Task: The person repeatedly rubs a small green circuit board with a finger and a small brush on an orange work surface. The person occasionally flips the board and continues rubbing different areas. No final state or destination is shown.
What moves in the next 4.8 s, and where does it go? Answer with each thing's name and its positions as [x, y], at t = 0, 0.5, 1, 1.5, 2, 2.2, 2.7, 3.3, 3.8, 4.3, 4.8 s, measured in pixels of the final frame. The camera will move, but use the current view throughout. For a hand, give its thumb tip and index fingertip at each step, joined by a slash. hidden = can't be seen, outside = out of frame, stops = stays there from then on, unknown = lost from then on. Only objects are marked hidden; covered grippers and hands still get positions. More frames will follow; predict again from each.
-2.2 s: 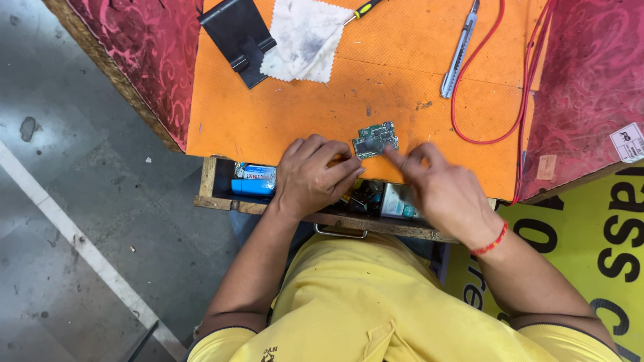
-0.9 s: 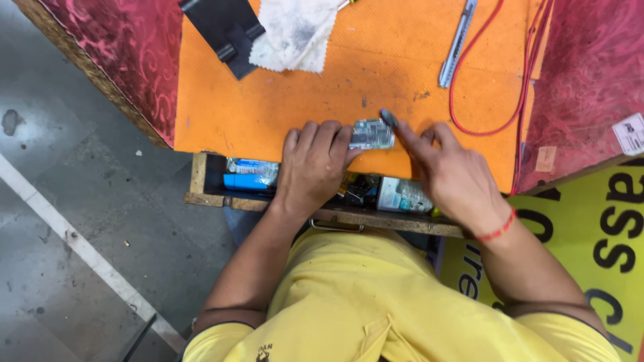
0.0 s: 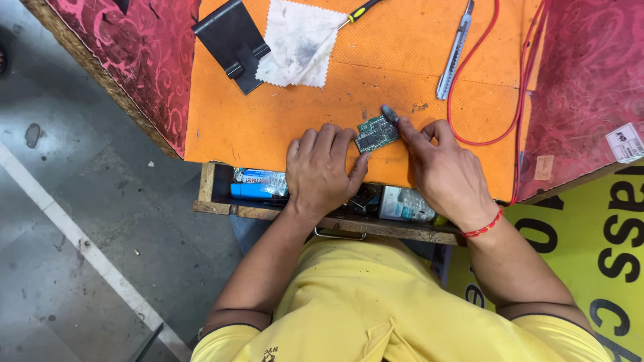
purple toothbrush: [397, 122] [385, 133] [384, 145] [381, 150] [375, 143] [381, 150] [374, 155] [392, 133] [394, 129] [379, 142] [363, 149]
left hand: [366, 156]/[352, 135] [383, 191]/[359, 138] [379, 158]/[362, 134] [375, 157]/[355, 143] [368, 159]/[352, 139] [369, 162]/[353, 142] [364, 162]/[352, 144] [364, 165]/[354, 147] [372, 166]/[356, 147] [391, 169]/[384, 146] [355, 162]/[369, 163]
right hand: [414, 157]/[401, 121] [398, 161]/[382, 132] [408, 171]/[389, 140] [402, 183]/[383, 145] [402, 175]/[378, 139] [407, 179]/[380, 146] [408, 186]/[376, 150] [407, 169]/[395, 134] [412, 167]/[401, 130] [396, 168]/[403, 127] [387, 136]/[376, 110]

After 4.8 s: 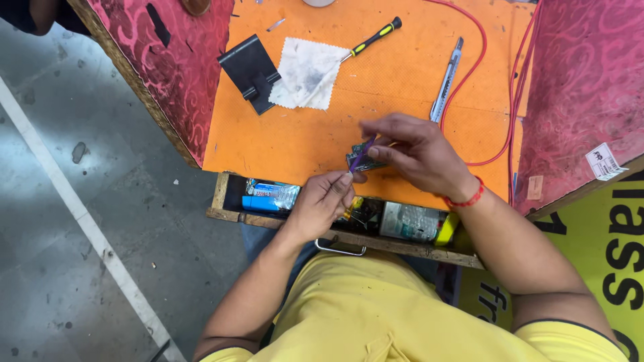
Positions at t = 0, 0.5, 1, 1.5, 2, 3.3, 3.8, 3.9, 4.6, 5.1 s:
small green circuit board: [366, 156] [360, 151] [362, 151] [361, 151] [361, 151] [355, 154] [352, 154] stops
purple toothbrush: [355, 164] [335, 163] [346, 170] [337, 158] [342, 173] [337, 172] [338, 179] [341, 177] [330, 173] [336, 168]
left hand: [346, 175]/[362, 178] [324, 189]/[328, 168] [323, 203]/[337, 172] [329, 192]/[338, 173] [333, 200]/[339, 178] [331, 202]/[337, 180] [328, 197]/[335, 177] [330, 201]/[338, 178] [319, 208]/[330, 183] [325, 203]/[334, 181]
right hand: [374, 151]/[363, 126] [372, 160]/[369, 130] [374, 165]/[368, 135] stops

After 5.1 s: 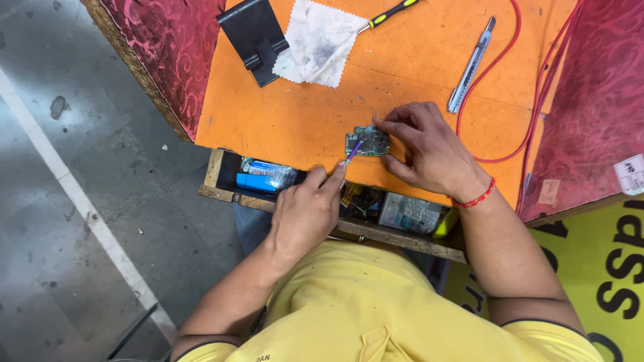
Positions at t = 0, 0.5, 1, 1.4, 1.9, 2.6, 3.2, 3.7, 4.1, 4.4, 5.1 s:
small green circuit board: [367, 142] [366, 143] [366, 145] [365, 141] [369, 134] [377, 138] [375, 129] [369, 133] [371, 131] [374, 133] [372, 136]
purple toothbrush: [349, 158] [347, 160] [354, 164] [367, 161] [381, 142] [395, 138] [387, 136] [384, 134] [378, 134] [391, 122] [389, 121]
left hand: [336, 195]/[346, 172] [336, 190]/[347, 165] [336, 194]/[345, 167] [354, 170]/[363, 166] [364, 153]/[356, 119] [366, 158]/[354, 137] [369, 153]/[352, 130] [357, 162]/[355, 155] [358, 161]/[355, 156] [361, 154]/[350, 133] [358, 154]/[348, 134]
right hand: [386, 160]/[377, 123] [386, 161]/[379, 126] [385, 160]/[380, 125] [368, 177]/[352, 167] [407, 178]/[386, 135] [406, 168]/[397, 132] [400, 177]/[387, 134] [398, 185]/[382, 140] [397, 166]/[379, 131] [403, 171]/[388, 133] [403, 175]/[383, 135]

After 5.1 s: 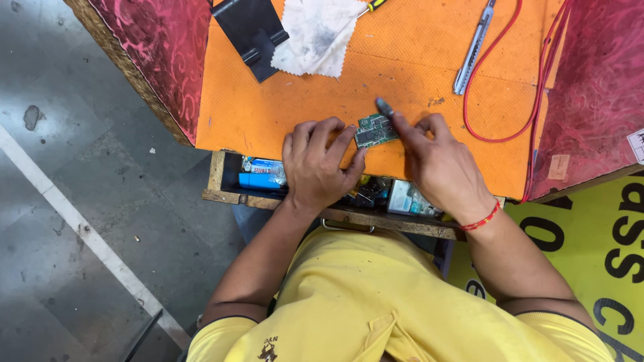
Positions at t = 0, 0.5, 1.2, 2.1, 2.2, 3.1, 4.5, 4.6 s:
purple toothbrush: [392, 115] [387, 138] [381, 143] [384, 145] [397, 122] [388, 145] [387, 137] [399, 122]
right hand: [408, 168]/[387, 128] [409, 173]/[389, 133] [409, 165]/[388, 133] [417, 170]/[393, 137] [414, 163]/[394, 130] [409, 177]/[389, 136] [413, 169]/[393, 135] [416, 172]/[399, 135]

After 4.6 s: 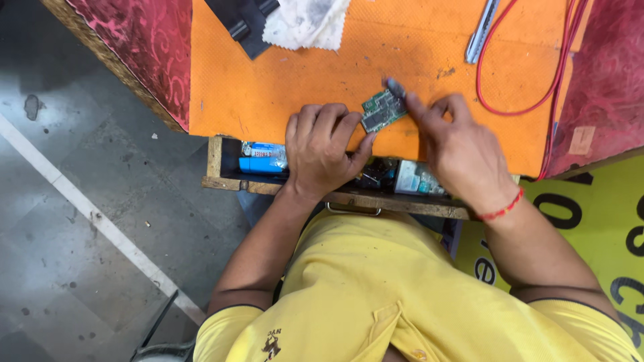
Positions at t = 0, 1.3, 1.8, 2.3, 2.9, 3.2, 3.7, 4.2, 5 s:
purple toothbrush: [404, 97] [390, 94] [388, 98] [391, 123] [401, 99] [400, 98] [398, 111] [401, 103] [393, 114]
left hand: [373, 135]/[358, 116] [374, 133]/[357, 115] [369, 128]/[355, 113] [374, 131]/[354, 113] [370, 128]/[354, 116] [366, 131]/[351, 115] [367, 128]/[353, 106] [367, 128]/[354, 106] [367, 121]/[357, 100]
right hand: [423, 152]/[404, 111] [414, 145]/[396, 103] [419, 127]/[395, 95] [422, 151]/[399, 116] [420, 140]/[400, 102] [420, 146]/[401, 112] [414, 160]/[398, 112] [413, 162]/[401, 115] [419, 143]/[402, 102]

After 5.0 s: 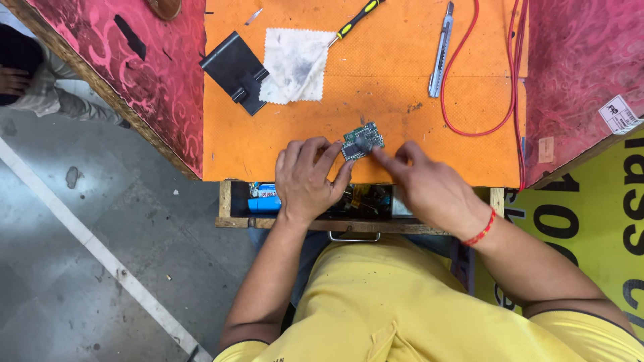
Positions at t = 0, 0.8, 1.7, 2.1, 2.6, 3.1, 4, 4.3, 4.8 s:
purple toothbrush: [372, 150] [375, 140] [367, 154] [369, 160] [372, 154] [372, 137] [368, 143] [373, 127] [372, 133]

